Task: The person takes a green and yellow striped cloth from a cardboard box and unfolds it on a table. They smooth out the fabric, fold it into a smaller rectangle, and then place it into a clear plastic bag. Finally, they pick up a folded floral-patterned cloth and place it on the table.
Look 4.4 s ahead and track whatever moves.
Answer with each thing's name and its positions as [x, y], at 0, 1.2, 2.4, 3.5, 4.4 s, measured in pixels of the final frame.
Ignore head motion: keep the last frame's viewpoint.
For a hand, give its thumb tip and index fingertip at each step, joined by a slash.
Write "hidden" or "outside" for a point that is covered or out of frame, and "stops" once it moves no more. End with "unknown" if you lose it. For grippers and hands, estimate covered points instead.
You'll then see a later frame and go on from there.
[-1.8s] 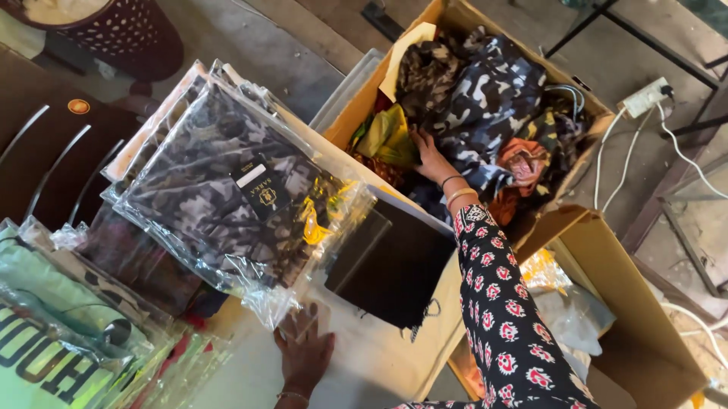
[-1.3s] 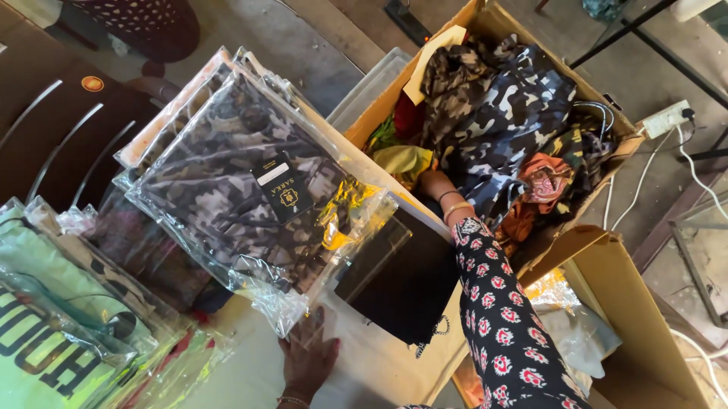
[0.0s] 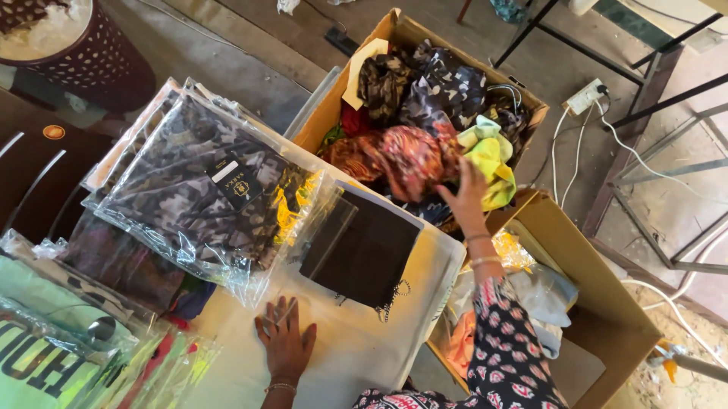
green and yellow striped cloth: [491, 168] [509, 250] outside outside outside
red patterned cloth: [396, 159] [394, 182] stops
left hand: [314, 325]/[293, 298] [321, 314]/[299, 286] outside outside outside
right hand: [438, 186]/[462, 157] [528, 255]/[523, 230] [288, 342]/[286, 318] [258, 390]/[236, 373] [260, 289]/[251, 285]

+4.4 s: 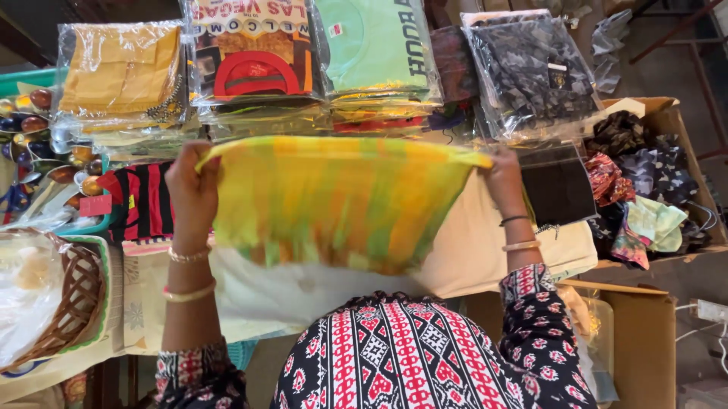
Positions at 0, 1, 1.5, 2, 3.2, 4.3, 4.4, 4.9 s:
green and yellow striped cloth: [336, 202] [354, 237] [353, 235] [360, 241] [355, 248] [353, 243] [350, 243] [345, 243]
left hand: [216, 155]/[211, 153] [262, 326]/[268, 319] [276, 263]/[267, 243] [281, 234]/[268, 217] [274, 266]/[272, 259] [276, 284]/[273, 275] [276, 277]/[269, 262] [295, 304]/[291, 306]
right hand: [479, 166]/[477, 158] [477, 278]/[470, 268] [444, 244]/[440, 225] [460, 229]/[463, 219] [446, 241]/[443, 231] [390, 257]/[399, 254] [390, 247]/[395, 239] [410, 208]/[414, 197]

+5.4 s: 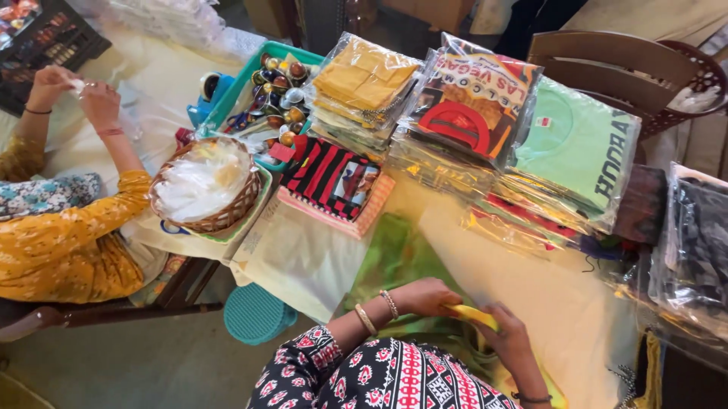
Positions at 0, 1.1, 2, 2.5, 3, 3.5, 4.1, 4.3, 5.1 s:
green and yellow striped cloth: [415, 290] [491, 327] [498, 327] [468, 319] [467, 320] [481, 328] [486, 329] [490, 326] [500, 280]
left hand: [453, 318]/[452, 308] [453, 299]/[466, 289] [405, 266]/[409, 266] [427, 309]/[429, 301] [436, 296]/[440, 294] [462, 272]/[461, 267] [463, 271]/[468, 257] [466, 269]/[469, 266] [365, 195]/[357, 198]
right hand: [476, 324]/[482, 310] [599, 372]/[597, 364] [646, 397]/[634, 380] [488, 285]/[490, 277] [450, 255]/[454, 252] [472, 275]/[476, 266] [468, 277]/[475, 266] [469, 276]/[475, 266] [584, 325]/[584, 307]

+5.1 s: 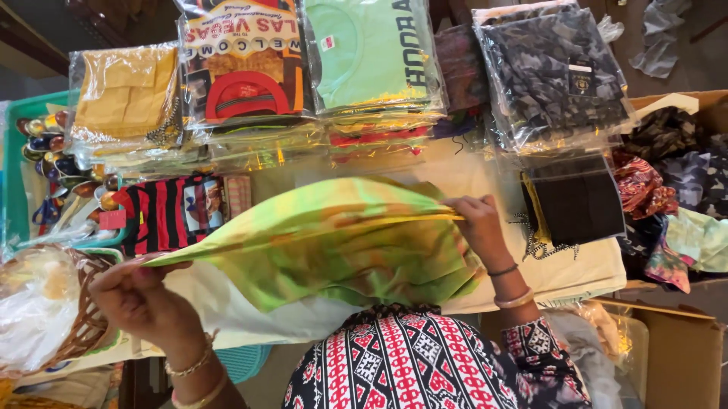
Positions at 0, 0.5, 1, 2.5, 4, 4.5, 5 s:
green and yellow striped cloth: [347, 241] [317, 206] [344, 235] [418, 173] [396, 247] [391, 244] [393, 239]
left hand: [134, 270]/[137, 273] [178, 244]/[169, 243] [335, 268]/[341, 252] [213, 214]/[215, 199] [259, 253]/[254, 246] [247, 277]/[241, 260] [237, 299]/[243, 282]
right hand: [453, 217]/[443, 204] [478, 163]/[480, 159] [339, 288]/[331, 243] outside [677, 292]/[670, 292] [669, 297]/[666, 294] [670, 289]/[665, 288]

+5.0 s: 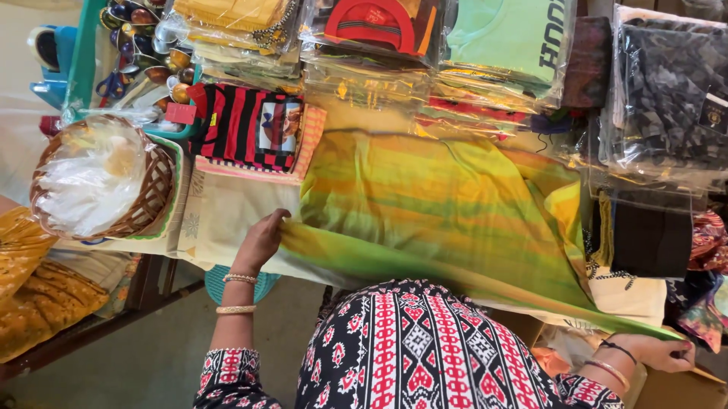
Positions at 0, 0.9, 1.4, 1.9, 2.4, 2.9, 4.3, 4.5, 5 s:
green and yellow striped cloth: [444, 218] [445, 216] [459, 218] [535, 117] [488, 128] [456, 190] [421, 237] [439, 175] [409, 167]
left hand: [278, 231]/[288, 215] [272, 236]/[290, 235] [260, 206]/[252, 208] [34, 1]/[62, 22] [81, 213]/[70, 230] [202, 273]/[201, 277] [67, 287]/[68, 276] [112, 191]/[108, 194] [388, 205]/[389, 204]
right hand: [697, 348]/[692, 345] [699, 346]/[691, 343] outside unknown

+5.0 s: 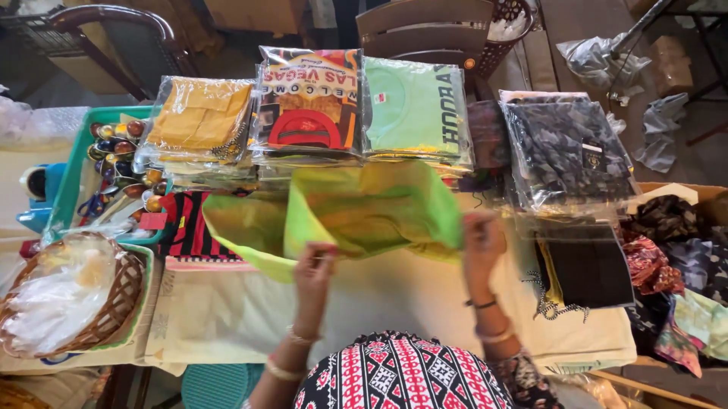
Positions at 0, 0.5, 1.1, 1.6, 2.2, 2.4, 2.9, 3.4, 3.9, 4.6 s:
green and yellow striped cloth: [341, 216] [369, 237] [369, 236] [369, 237] [385, 247] [395, 250] [406, 264] [431, 254] [441, 241] [413, 171]
left hand: [331, 251]/[332, 250] [386, 265]/[385, 264] [372, 259]/[374, 260] [371, 262]/[373, 261] [369, 258]/[364, 229] [379, 273]/[381, 259] [384, 307]/[389, 290] [333, 274]/[336, 269] [295, 267]/[308, 249] [230, 272]/[238, 267]
right hand: [470, 218]/[469, 221] [395, 263]/[394, 256] [394, 268]/[392, 259] [396, 270]/[393, 260] [430, 283]/[427, 278] [452, 294]/[449, 290] [483, 301]/[487, 299] [576, 265]/[577, 269] [591, 208]/[593, 207] [634, 204]/[637, 205]

